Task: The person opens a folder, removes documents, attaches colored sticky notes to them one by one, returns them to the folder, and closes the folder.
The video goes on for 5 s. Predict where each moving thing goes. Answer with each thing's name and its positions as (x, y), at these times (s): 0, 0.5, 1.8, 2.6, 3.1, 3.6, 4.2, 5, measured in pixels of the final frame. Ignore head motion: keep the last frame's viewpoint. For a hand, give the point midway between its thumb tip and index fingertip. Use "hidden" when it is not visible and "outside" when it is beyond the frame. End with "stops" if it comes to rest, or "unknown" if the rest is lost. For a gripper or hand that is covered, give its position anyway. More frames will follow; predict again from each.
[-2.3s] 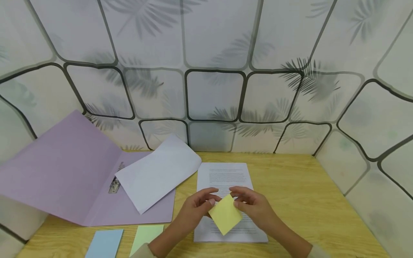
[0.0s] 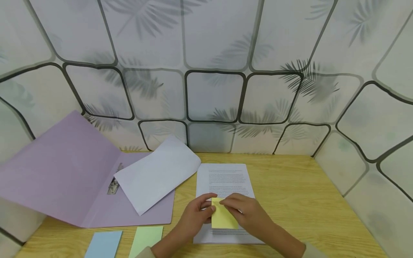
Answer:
yellow sticky note pad: (223, 215) (221, 213) (207, 209) (97, 234) (82, 239) (62, 246) stops
single yellow sticky note: hidden (223, 210) (233, 193) (243, 191) (243, 192) (242, 195) (227, 203) (221, 213)
left hand: (217, 200) (214, 198) (198, 198) (99, 215) unknown
right hand: (222, 205) (225, 202) (238, 191) (249, 190) (249, 192) (248, 194) (231, 201) (223, 218)

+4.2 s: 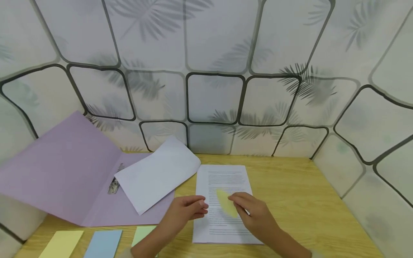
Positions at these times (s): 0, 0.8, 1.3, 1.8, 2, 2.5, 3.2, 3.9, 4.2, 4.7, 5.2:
single yellow sticky note: (226, 203) (221, 210) (224, 209) (225, 206) (226, 206) (226, 206) (225, 207) (224, 211) stops
left hand: (203, 199) (214, 197) (215, 197) (215, 194) (214, 195) (214, 194) (212, 198) (216, 198) (213, 197) (200, 192) (149, 173)
right hand: (231, 200) (222, 217) (232, 201) (233, 198) (232, 196) (231, 195) (232, 197) (226, 199) (230, 199) (240, 191) (246, 187)

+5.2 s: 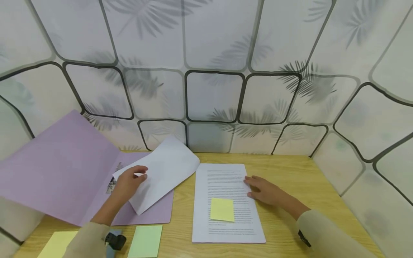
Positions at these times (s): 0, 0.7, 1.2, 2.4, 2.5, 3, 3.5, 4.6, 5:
left hand: (148, 172) (121, 171) (124, 170) (182, 183) (190, 186) (223, 199) (246, 209) (198, 180) (197, 178)

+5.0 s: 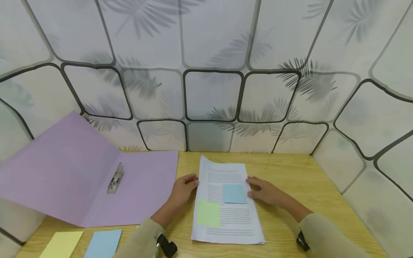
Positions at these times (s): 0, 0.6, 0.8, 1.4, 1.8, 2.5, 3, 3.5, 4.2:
stack of printed white pages: (226, 201) (225, 202) (224, 200) (225, 197) (225, 199) (237, 196) (235, 197) (239, 197) (241, 197)
purple folder: (97, 183) (97, 183) (97, 183) (97, 183) (97, 183) (97, 183) (92, 185) (101, 187) (105, 189)
left hand: (197, 177) (197, 182) (196, 182) (193, 181) (187, 183) (67, 203) (61, 202) (76, 203) (80, 206)
right hand: (246, 185) (246, 184) (247, 183) (243, 183) (243, 185) (256, 184) (255, 185) (259, 186) (261, 186)

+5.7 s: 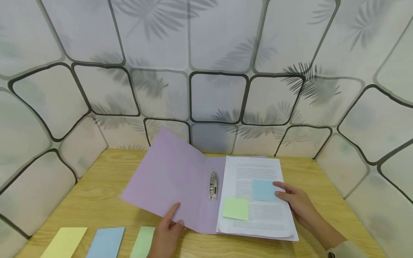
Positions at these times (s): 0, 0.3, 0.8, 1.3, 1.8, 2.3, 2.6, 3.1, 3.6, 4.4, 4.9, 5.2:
stack of printed white pages: (254, 197) (251, 195) (246, 199) stops
left hand: (181, 212) (183, 213) (182, 213) (188, 201) (202, 195) (208, 180) (212, 169) (214, 169) (212, 169) (212, 183) (213, 188) (213, 189)
right hand: (272, 187) (268, 184) (262, 187) (260, 186) (260, 187) (259, 188) (259, 187) (262, 186) (261, 188) stops

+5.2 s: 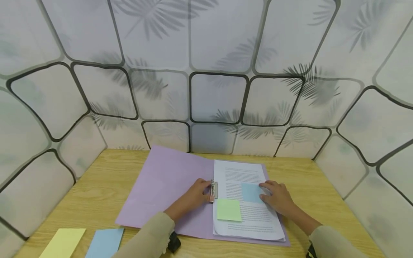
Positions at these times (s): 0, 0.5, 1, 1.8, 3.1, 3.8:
purple folder: (200, 208) (200, 208) (200, 208) (201, 195) (252, 190) (251, 200)
left hand: (213, 189) (212, 189) (195, 180) (128, 193) (249, 219) (237, 205)
right hand: (259, 191) (259, 190) (261, 190) (261, 190) (280, 170) (263, 189)

